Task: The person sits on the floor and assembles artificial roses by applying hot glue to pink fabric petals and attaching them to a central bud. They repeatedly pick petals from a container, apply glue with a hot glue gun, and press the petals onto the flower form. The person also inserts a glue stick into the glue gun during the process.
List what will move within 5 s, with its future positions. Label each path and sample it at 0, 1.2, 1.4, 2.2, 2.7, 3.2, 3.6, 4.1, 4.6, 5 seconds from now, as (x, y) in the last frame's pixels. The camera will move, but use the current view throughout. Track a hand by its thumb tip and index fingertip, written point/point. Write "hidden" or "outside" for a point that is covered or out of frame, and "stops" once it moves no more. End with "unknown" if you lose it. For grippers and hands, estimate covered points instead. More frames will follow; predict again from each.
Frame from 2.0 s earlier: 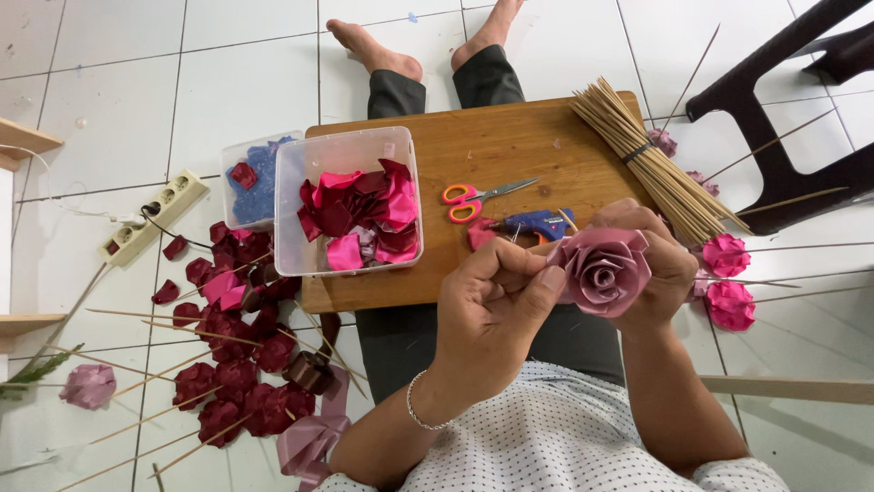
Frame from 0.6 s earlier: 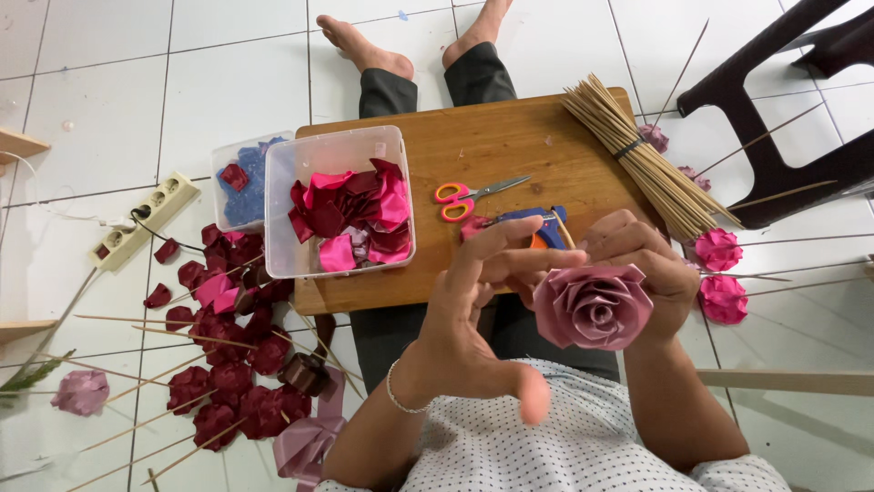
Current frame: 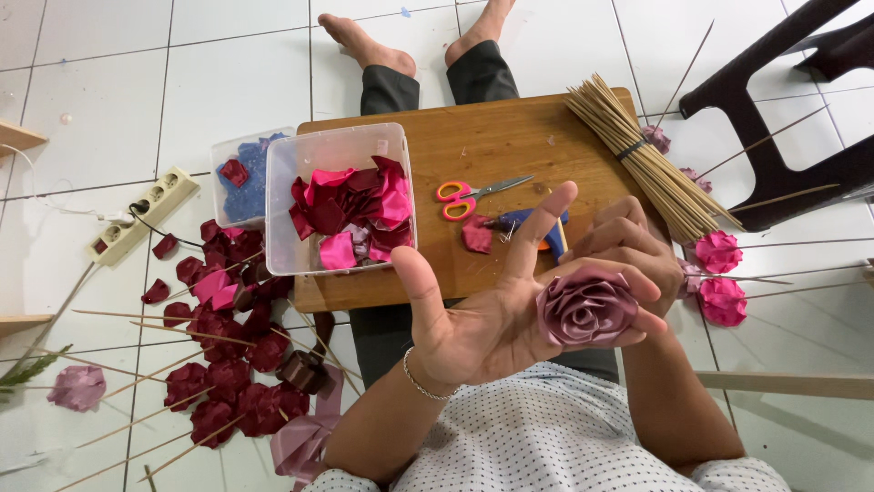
mauve ribbon rose on a skewer: (589, 307) (566, 172) (560, 176) (547, 185) stops
blue hot glue gun: (544, 225) (544, 225) (544, 225) (544, 225) (544, 225) (542, 227) (561, 226) (556, 271) (546, 271) (553, 259)
mauve fabric petal: hidden (356, 243) (353, 237) (437, 239) (511, 252) (499, 243) (470, 229) stops
left hand: (391, 251)/(563, 188) (334, 207)/(340, 215) (341, 238)/(345, 239) (418, 232)/(419, 223) (470, 235)/(493, 228) (497, 250)/(486, 222) (464, 236)/(458, 214) stops
right hand: (621, 306)/(576, 272) (588, 194)/(593, 195) (582, 198)/(584, 191) (561, 226)/(553, 212) (534, 257)/(527, 261) (544, 255)/(564, 231) (544, 260)/(556, 240) (541, 283)/(557, 278) (531, 281)/(553, 284) (541, 270)/(563, 277)

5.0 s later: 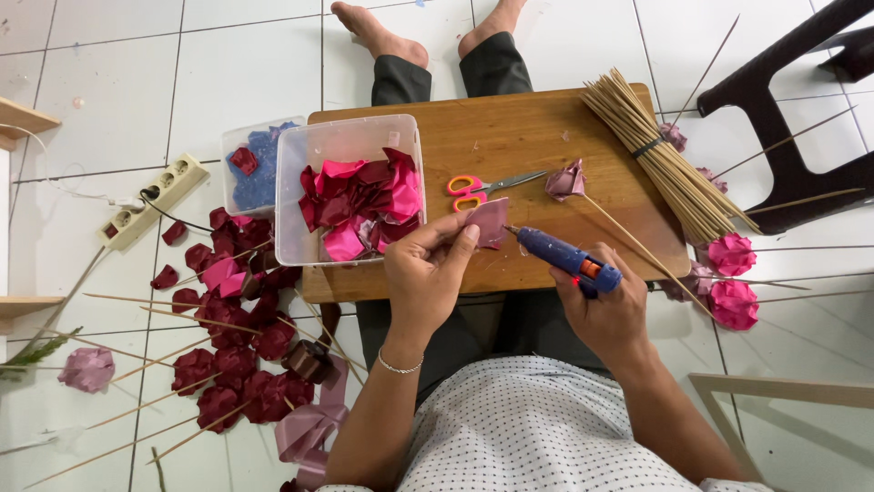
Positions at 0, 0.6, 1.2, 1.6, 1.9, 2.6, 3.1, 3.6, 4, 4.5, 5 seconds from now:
mauve ribbon rose on a skewer: (565, 180) (565, 180) (565, 180) (565, 180) (554, 185) (605, 173) (625, 173) (690, 279) (669, 321) (678, 305) (658, 303)
blue hot glue gun: (568, 258) (568, 250) (545, 229) (538, 226) stops
clear plastic tub of petals: (350, 190) (350, 190) (350, 190) (350, 190) (350, 190) (345, 190) (340, 144) (348, 136) stops
mauve fabric petal: (488, 223) (501, 228) (586, 287) (547, 268) (549, 271) (377, 250) (358, 198) (506, 246) (571, 269) (595, 269) hidden
left hand: (475, 227)/(473, 210) (489, 231)/(488, 212) (569, 282)/(569, 266) (529, 269)/(529, 255) (531, 270)/(531, 259) (361, 252)/(366, 252) (344, 199)/(346, 189) (477, 257)/(478, 244) (547, 272)/(547, 270) (583, 284)/(587, 276) (565, 274)/(579, 257)
right hand: (554, 268)/(577, 277) (551, 261)/(571, 263) (534, 242)/(545, 251) (559, 220)/(570, 221) (578, 202)/(579, 196) (627, 196)/(622, 197) (642, 199)/(638, 201) (725, 255)/(651, 229) (626, 289)/(620, 264) (619, 259)/(608, 253) (611, 258)/(607, 261)

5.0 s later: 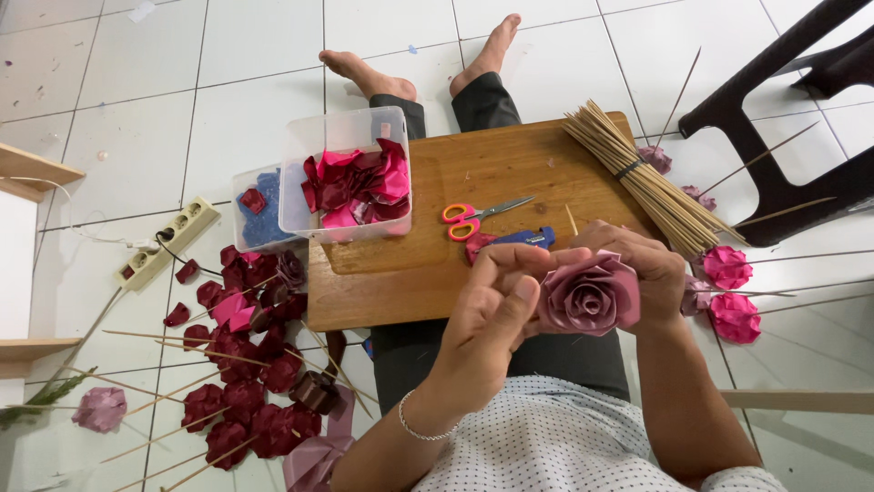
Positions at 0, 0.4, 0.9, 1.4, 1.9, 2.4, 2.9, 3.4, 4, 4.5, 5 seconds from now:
mauve ribbon rose on a skewer: (589, 295) (589, 308) (577, 315) (576, 309) (584, 266) (547, 209) stops
mauve fabric petal: hidden hidden hidden hidden hidden hidden hidden hidden (346, 164) (502, 257) (475, 267)
left hand: (530, 283)/(545, 268) (498, 256)/(578, 237) (464, 226)/(589, 235) (469, 222)/(592, 235) (447, 281)/(494, 215) (418, 266)/(423, 283) (335, 209)/(336, 211) (377, 189)/(372, 190) (338, 180)/(329, 160) (495, 281)/(500, 288) (474, 272)/(464, 247)
right hand: (582, 270)/(580, 273) (628, 309)/(580, 285) (627, 332)/(570, 280) (607, 307)/(565, 271) (583, 275)/(602, 251) (577, 215)/(575, 213) (592, 216)/(591, 213) (596, 217)/(596, 215) (599, 214)/(598, 213) (509, 265)/(508, 267) (532, 258)/(547, 251)

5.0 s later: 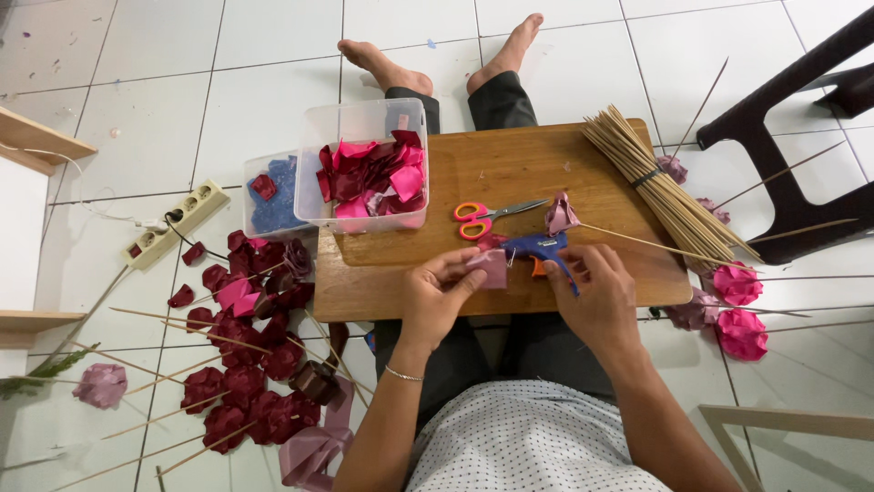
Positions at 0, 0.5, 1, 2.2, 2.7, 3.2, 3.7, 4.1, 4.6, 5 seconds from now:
blue hot glue gun: (545, 250) (538, 257) (523, 269) (511, 272) (511, 258) (503, 255) (512, 254) (502, 256) stops
mauve fabric petal: (489, 268) (451, 241) (462, 242) (461, 245) (468, 250) (471, 255) (474, 255) (472, 255) (470, 251) (456, 243)
left hand: (488, 272)/(479, 246) (442, 241)/(437, 230) (456, 243)/(450, 236) (453, 245)/(448, 238) (458, 249)/(454, 243) (463, 251)/(460, 244) (461, 251)/(459, 245) (463, 251)/(461, 246) (460, 250)/(456, 244) (444, 243)/(440, 236)
right hand: (547, 262)/(562, 256) (546, 286)/(558, 257) (518, 281)/(535, 280) (511, 286)/(540, 291) (511, 271)/(540, 279) (502, 266)/(536, 275) (516, 264)/(545, 271) (509, 266)/(540, 276) (517, 267)/(543, 274) (528, 270)/(536, 284)

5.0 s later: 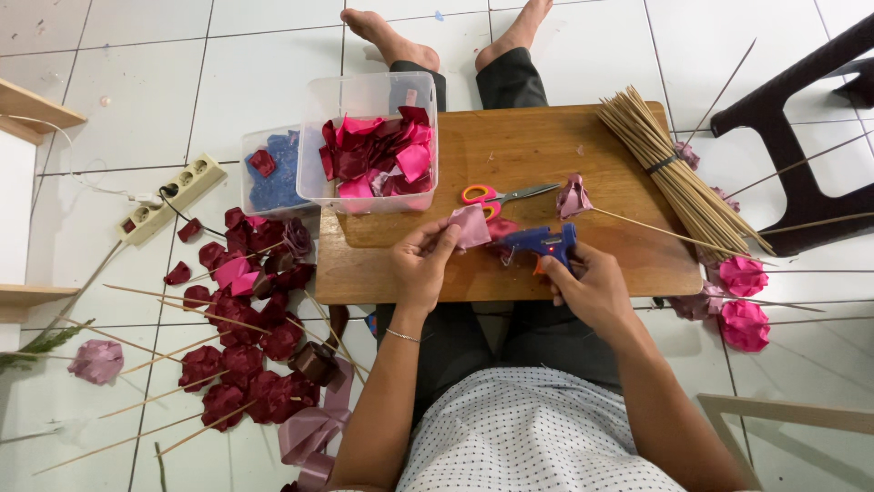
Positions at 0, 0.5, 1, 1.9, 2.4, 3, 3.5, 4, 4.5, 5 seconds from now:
mauve ribbon rose on a skewer: (574, 198) (574, 198) (656, 242) (653, 281) (649, 283) (632, 289) (639, 299) (644, 316) (635, 323) (580, 257)
mauve fabric petal: (468, 227) (468, 226) (499, 218) (607, 261) hidden hidden hidden hidden hidden hidden
left hand: (456, 227)/(452, 219) (456, 228)/(451, 218) (479, 229)/(471, 220) (606, 277)/(596, 270) (581, 265)/(587, 249) (489, 227)/(610, 211) (470, 210)/(639, 190) (428, 222)/(634, 178) (419, 262)/(638, 196) (459, 237)/(469, 218)
right hand: (543, 258)/(551, 272) (596, 214)/(605, 207) (640, 254)/(652, 227) (657, 264)/(642, 245) (656, 259)/(635, 246) (681, 281)/(612, 247) (672, 304)/(709, 284) (690, 317)/(676, 258) (663, 316)/(624, 283) (601, 230)/(604, 244)

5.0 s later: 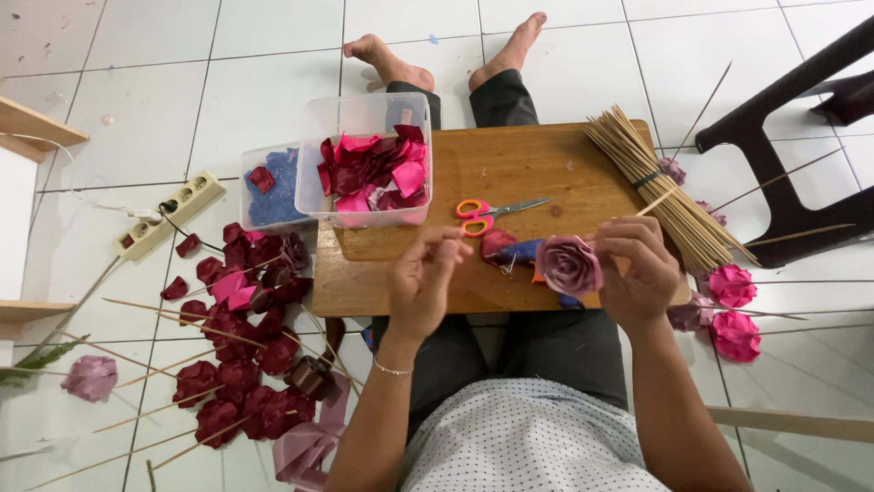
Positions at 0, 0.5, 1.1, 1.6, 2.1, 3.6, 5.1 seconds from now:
mauve ribbon rose on a skewer: (568, 265) (541, 208) stops
blue hot glue gun: (523, 253) (523, 253) (523, 253) (523, 253) (523, 253) (523, 253) (549, 253)
translucent glue stick: hidden hidden hidden hidden hidden (577, 257) (611, 262)
left hand: (452, 246)/(461, 227) (422, 239)/(425, 273) (404, 232)/(412, 265) (403, 230)/(408, 264) (401, 230)/(408, 265) (456, 250)/(450, 255) (577, 303)/(560, 276)
right hand: (587, 238)/(590, 252) (582, 223)/(585, 225) (567, 190)/(566, 173) unknown

